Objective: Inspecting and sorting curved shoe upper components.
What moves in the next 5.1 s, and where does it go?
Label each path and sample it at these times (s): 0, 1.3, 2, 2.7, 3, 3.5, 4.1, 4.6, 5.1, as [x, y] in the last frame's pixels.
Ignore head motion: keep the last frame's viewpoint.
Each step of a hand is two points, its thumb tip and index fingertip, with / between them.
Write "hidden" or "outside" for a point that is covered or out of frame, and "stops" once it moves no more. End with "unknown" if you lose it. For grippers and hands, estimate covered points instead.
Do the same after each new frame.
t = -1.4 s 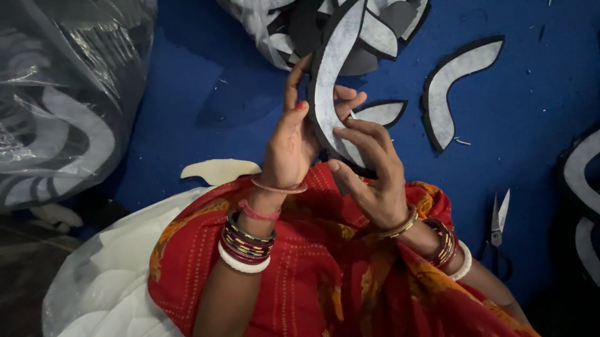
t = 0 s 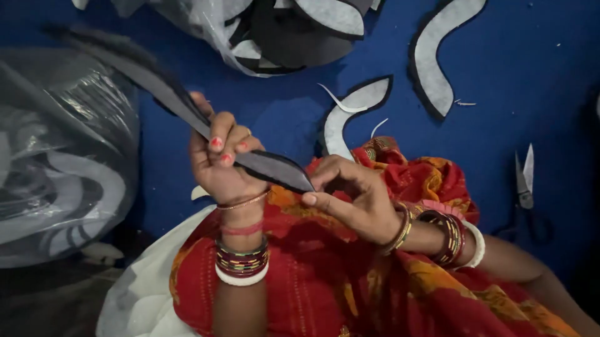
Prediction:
curved grey shoe piece with black border: [202, 126] [230, 127] [275, 119] [305, 135] [297, 139] hidden hidden hidden hidden
curved grey shoe piece with black back: [200, 128] [226, 131] [269, 122] [299, 134] [290, 140] [370, 184] [358, 179] [352, 174] [330, 168]
left hand: [198, 125]/[199, 99] [208, 125]/[234, 117] [243, 128]/[279, 99] [265, 131]/[312, 129] [251, 134]/[305, 145] [360, 211]/[384, 174] [359, 198]/[380, 162] [313, 181]/[213, 134] [281, 158]/[286, 145]
right hand: [307, 200]/[313, 191] [324, 163]/[323, 153] [324, 163]/[317, 163] [398, 124]/[399, 114] [381, 149]/[384, 135] [484, 118]/[430, 92] [423, 116]/[414, 97] [439, 104]/[440, 91] [421, 110]/[419, 77]

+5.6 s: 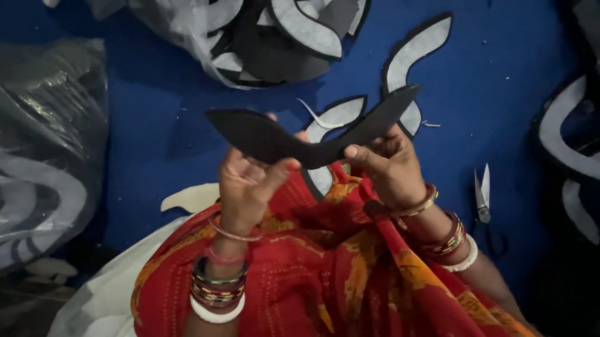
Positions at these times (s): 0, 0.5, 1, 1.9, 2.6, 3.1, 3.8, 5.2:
curved grey shoe piece with black back: [317, 154] [313, 147] [311, 144] [311, 148] [311, 149] [312, 151] [314, 154] [285, 152]
left hand: [291, 161]/[273, 122] [291, 147]/[278, 128] [289, 144]/[275, 127] [288, 146]/[275, 128] [266, 138]/[241, 98] [271, 140]/[253, 106] [260, 146]/[232, 113] [274, 156]/[294, 137]
right hand: [353, 150]/[362, 134] [345, 140]/[348, 126] [344, 141]/[347, 124] [342, 147]/[350, 122] [344, 147]/[353, 125] [344, 150]/[355, 124] [339, 156]/[350, 135] [322, 163]/[326, 140]

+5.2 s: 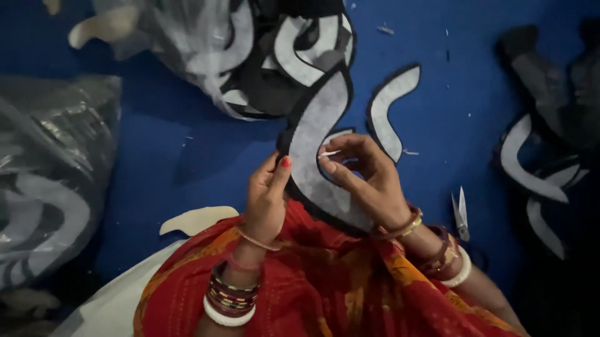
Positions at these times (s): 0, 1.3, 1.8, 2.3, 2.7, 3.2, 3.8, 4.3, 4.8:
curved grey shoe piece with black border: [304, 154] [202, 143] [201, 148] [201, 140] [229, 149] [258, 117] [178, 177] [179, 173] [181, 170]
curved grey shoe piece with black back: [296, 156] [197, 151] [195, 155] [193, 149] [220, 154] [166, 154] [176, 147] [184, 138] [217, 141]
curved grey shoe piece with black border: [286, 52] [286, 52] [286, 52] [286, 52] [286, 52] [286, 52] [286, 52] [286, 52] [314, 70]
left hand: [286, 159]/[302, 145] [168, 154]/[189, 128] [166, 158]/[190, 129] [170, 156]/[186, 128] [200, 146]/[214, 129] [137, 148]/[164, 126] [145, 152]/[174, 128] [153, 148]/[184, 122] [188, 139]/[223, 119]

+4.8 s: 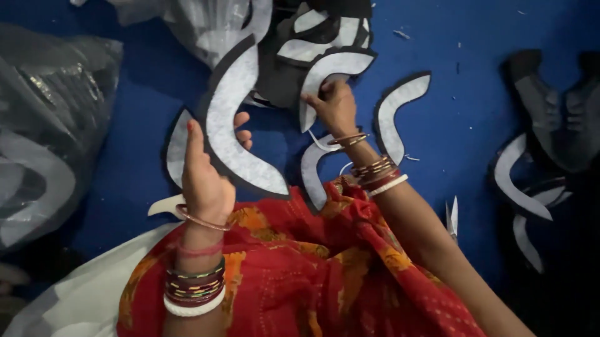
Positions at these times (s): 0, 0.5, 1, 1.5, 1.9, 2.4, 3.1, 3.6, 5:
curved grey shoe piece with black back: [220, 126] [226, 123] [241, 127] [245, 129] [245, 131] [245, 129] [138, 140] [151, 125] [183, 137]
curved grey shoe piece with black border: [321, 70] [328, 68] [254, 114] [256, 117] [257, 120] [254, 120] [132, 136] [153, 123] [190, 131]
left hand: [191, 120]/[229, 105] [196, 118]/[231, 103] [207, 123]/[241, 107] [220, 125]/[258, 111] [222, 128]/[262, 113] [228, 131]/[264, 116] [123, 141]/[123, 104] [139, 138]/[164, 114] [160, 136]/[190, 113]
right hand: [306, 97]/[326, 91] [325, 81]/[329, 85] [271, 140]/[271, 130] [271, 136]/[272, 125] [267, 137]/[269, 127] [265, 143]/[271, 133] [253, 205]/[262, 195] [266, 176]/[258, 138] [244, 202]/[244, 154]

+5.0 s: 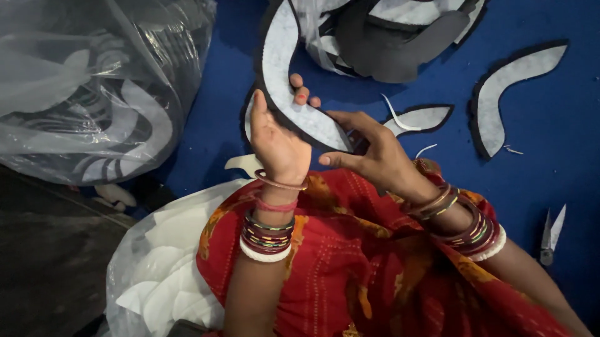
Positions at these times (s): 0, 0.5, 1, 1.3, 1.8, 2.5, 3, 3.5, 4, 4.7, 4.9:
curved grey shoe piece with black back: [274, 94] [278, 98] [285, 94] [280, 98] [280, 92] [298, 110] [305, 110] [294, 96] [351, 112] [350, 189] [399, 225]
curved grey shoe piece with black border: [279, 89] [275, 98] [274, 95] [269, 101] [279, 90] [301, 110] [307, 110] [297, 95] [343, 111] [334, 191] [391, 226]
left hand: [255, 90]/[282, 69] [264, 91]/[282, 74] [266, 85]/[281, 56] [263, 87]/[263, 60] [264, 79]/[293, 72] [277, 86]/[260, 74] [282, 89]/[260, 71] [272, 95]/[311, 92] [309, 107]/[349, 122] [262, 127]/[319, 154] [347, 263]/[377, 228]
right hand: [322, 164]/[327, 116] [327, 169]/[337, 104] [340, 170]/[337, 126] [346, 160]/[343, 137] [348, 133]/[339, 132] [345, 146]/[331, 137] [346, 147]/[331, 139] [360, 136]/[356, 118] [436, 99]/[439, 80] [421, 219]/[425, 210] [450, 184]/[443, 174]

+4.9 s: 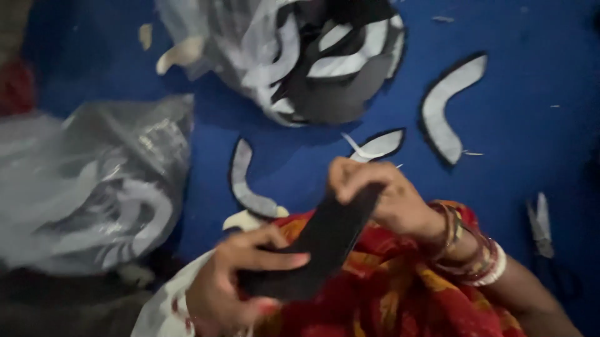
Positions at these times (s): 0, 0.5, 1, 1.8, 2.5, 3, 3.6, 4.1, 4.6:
curved grey shoe piece with black back: [314, 257] [337, 211] [339, 206] [325, 190] [303, 182] [292, 167] [289, 167] [287, 156] [296, 154]
curved grey shoe piece with black border: [316, 257] [339, 211] [339, 206] [323, 189] [308, 175] [347, 132] [435, 20] stops
curved grey shoe piece with black border: [434, 103] [434, 103] [434, 103] [434, 103] [434, 103] [434, 103] [434, 103] [419, 92] [304, 146]
left hand: [275, 303]/[301, 263] [344, 237]/[352, 199] [350, 226]/[357, 189] [303, 197]/[326, 164] [292, 179]/[314, 167] [272, 164]/[303, 154] [269, 161]/[302, 153] [267, 154]/[299, 138] [277, 157]/[313, 138]
right hand: [352, 209]/[340, 202] [367, 166]/[354, 144] [365, 150]/[357, 138] [360, 145]/[354, 122] [353, 137]/[369, 106] [417, 88]/[423, 74] [439, 82]/[464, 87] [428, 123]/[430, 119] [330, 183]/[326, 157]

